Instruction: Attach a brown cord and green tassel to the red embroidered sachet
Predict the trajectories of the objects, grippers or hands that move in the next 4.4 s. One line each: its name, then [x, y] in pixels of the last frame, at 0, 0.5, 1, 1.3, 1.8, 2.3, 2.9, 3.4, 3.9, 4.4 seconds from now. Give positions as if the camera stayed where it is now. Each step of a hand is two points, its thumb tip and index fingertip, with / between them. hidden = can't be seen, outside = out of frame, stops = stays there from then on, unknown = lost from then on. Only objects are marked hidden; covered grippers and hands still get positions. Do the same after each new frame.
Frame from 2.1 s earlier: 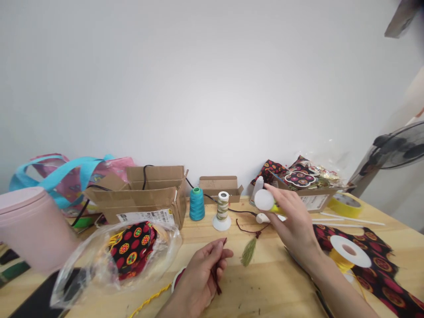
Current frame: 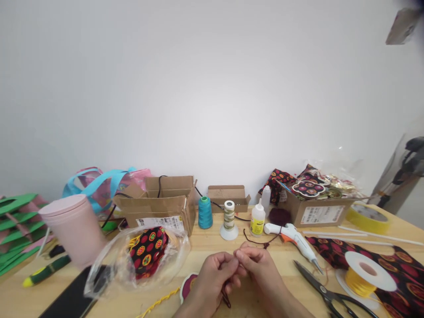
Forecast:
brown cord: [226, 298] [223, 299] [224, 295] [228, 301] [226, 297] [228, 294] [225, 282] [232, 291] [233, 283] [227, 289]
left hand: [239, 256]/[239, 268] [239, 256]/[238, 267] [237, 255]/[236, 264] [242, 259]/[241, 269] [240, 258]/[241, 270] [242, 257]/[242, 269] [226, 244]/[237, 239] [221, 244]/[238, 237] [241, 253]/[249, 254] [241, 257]/[242, 275]
right hand: [237, 252]/[239, 269] [240, 252]/[239, 263] [246, 243]/[234, 245] [240, 255]/[242, 268] [242, 250]/[234, 257] [251, 242]/[239, 251] [236, 254]/[231, 265] [227, 263]/[222, 264] [237, 252]/[237, 260] [240, 251]/[236, 260]

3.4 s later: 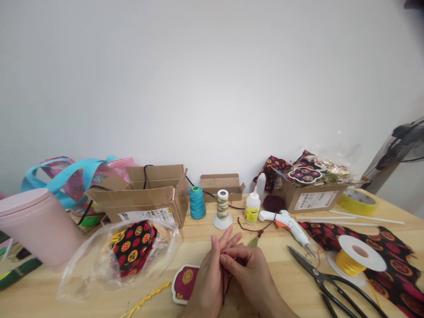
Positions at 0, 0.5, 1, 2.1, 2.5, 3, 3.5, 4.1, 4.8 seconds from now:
red embroidered sachet: [186, 284] [186, 284] [186, 284] [239, 301] [276, 312] [221, 295] [223, 300] [224, 300] [222, 289]
brown cord: [225, 284] [226, 277] [220, 284] [228, 253] [247, 294] outside [211, 274] [212, 272] [215, 256]
left hand: [213, 237]/[232, 227] [235, 245]/[243, 245] [235, 249]/[236, 267] [241, 272]/[245, 254] [229, 264]/[250, 307] [207, 289]/[221, 294] [223, 267]/[217, 262] [218, 266]/[217, 264] [219, 256]/[223, 247]
right hand: [219, 255]/[215, 257] [230, 245]/[231, 253] [234, 244]/[229, 252] [246, 227]/[247, 236] [215, 262]/[219, 261] outside [215, 258]/[216, 265] [217, 256]/[216, 265] [219, 267]/[215, 267]

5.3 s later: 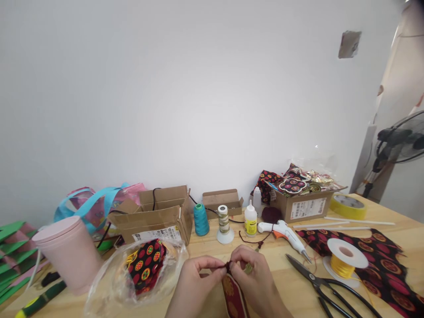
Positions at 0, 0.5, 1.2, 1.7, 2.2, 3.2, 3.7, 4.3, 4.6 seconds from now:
red embroidered sachet: [233, 299] [232, 302] [231, 307] [231, 305] [230, 295] [228, 291] [227, 294] [237, 303] [237, 303]
brown cord: [227, 266] [223, 267] [221, 270] [221, 270] [224, 268] [225, 271] [222, 270] [223, 275] [222, 274]
left hand: [227, 267]/[228, 265] [225, 269]/[230, 270] [223, 272]/[228, 271] [222, 273]/[230, 274] [223, 267]/[230, 257] [220, 272]/[225, 277] [222, 264]/[220, 267] [224, 271]/[223, 267] [220, 270]/[217, 267]
right hand: [234, 263]/[231, 272] [235, 271]/[227, 271] [232, 274]/[223, 274] [229, 268]/[224, 274] [231, 254]/[230, 266] [234, 255]/[234, 264] [237, 252]/[236, 261] [236, 255]/[236, 263] [238, 256]/[236, 263]

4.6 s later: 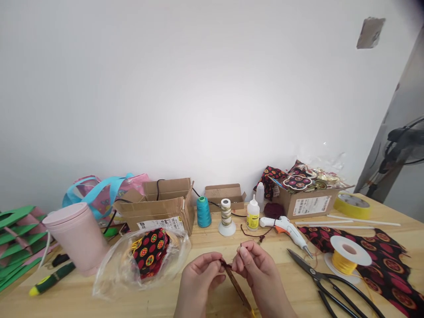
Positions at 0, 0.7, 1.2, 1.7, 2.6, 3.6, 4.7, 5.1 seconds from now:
red embroidered sachet: [239, 292] [243, 295] [244, 298] [249, 298] [238, 288] [226, 284] [229, 288] [232, 287]
brown cord: [225, 264] [230, 267] [238, 271] [239, 260] [247, 251] [234, 248] [220, 243] [221, 245]
left hand: [222, 260]/[220, 257] [229, 266]/[227, 263] [238, 272]/[240, 272] [243, 277]/[241, 277] [250, 265]/[253, 279] [238, 255]/[241, 267] [222, 242]/[224, 257] [221, 241]/[226, 250]
right hand: [241, 248]/[239, 254] [244, 247]/[243, 257] [246, 245]/[245, 254] [245, 224]/[245, 234] [246, 217]/[246, 223] [233, 230]/[232, 235] [223, 244]/[223, 258] [223, 245]/[230, 261]

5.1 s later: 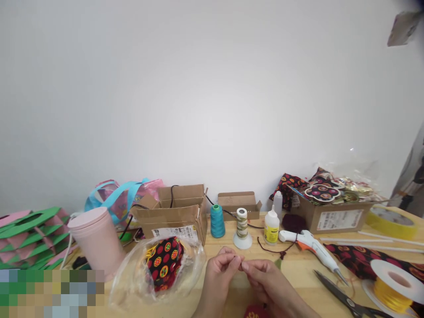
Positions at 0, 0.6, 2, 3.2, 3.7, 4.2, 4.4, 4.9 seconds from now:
red embroidered sachet: [256, 313] [257, 313] [260, 305] [258, 305] [258, 307] [258, 317] [257, 316] [255, 311]
clear plastic bag of craft supplies: [159, 271] [159, 271] [159, 271] [159, 271] [159, 271] [159, 271] [171, 273] [169, 275]
black and red patterned fabric pieces: [165, 262] [165, 262] [165, 262] [165, 262] [165, 262] [169, 258] [174, 264] [164, 259]
left hand: [241, 256]/[247, 267] [241, 254]/[247, 263] [240, 254]/[237, 268] [240, 254]/[239, 266] [231, 246]/[237, 256] [171, 267]/[172, 253] [183, 278]/[182, 251] [163, 262]/[172, 242]
right hand: [243, 260]/[251, 279] [241, 259]/[240, 272] [241, 261]/[238, 265] [240, 261]/[238, 266] [241, 260]/[239, 266] [239, 265]/[237, 269] [239, 266]/[238, 270] [238, 267]/[237, 273]

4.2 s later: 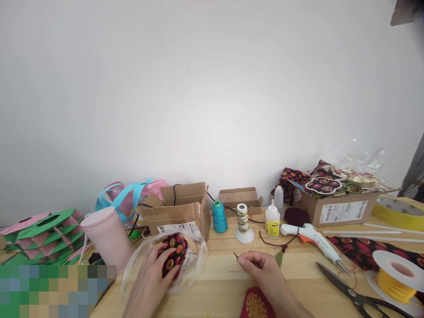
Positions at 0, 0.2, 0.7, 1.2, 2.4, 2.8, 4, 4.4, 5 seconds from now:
red embroidered sachet: [256, 306] [255, 304] [253, 300] [252, 298] [251, 295] [252, 292] hidden [255, 297] [259, 306]
clear plastic bag of craft supplies: [174, 261] [172, 266] [167, 265] [168, 264] [162, 274] [161, 270] [167, 272] [170, 272] [171, 258]
black and red patterned fabric pieces: [173, 253] [178, 258] [167, 253] [167, 242] [151, 258] [149, 262] [141, 268] [141, 274] [159, 259]
left hand: [175, 260]/[176, 248] [187, 270]/[185, 246] [167, 256]/[175, 237] [171, 263]/[188, 258] [164, 277]/[165, 290] [171, 276]/[179, 278] [172, 254]/[174, 267] [172, 256]/[179, 262] [220, 249]/[219, 243]

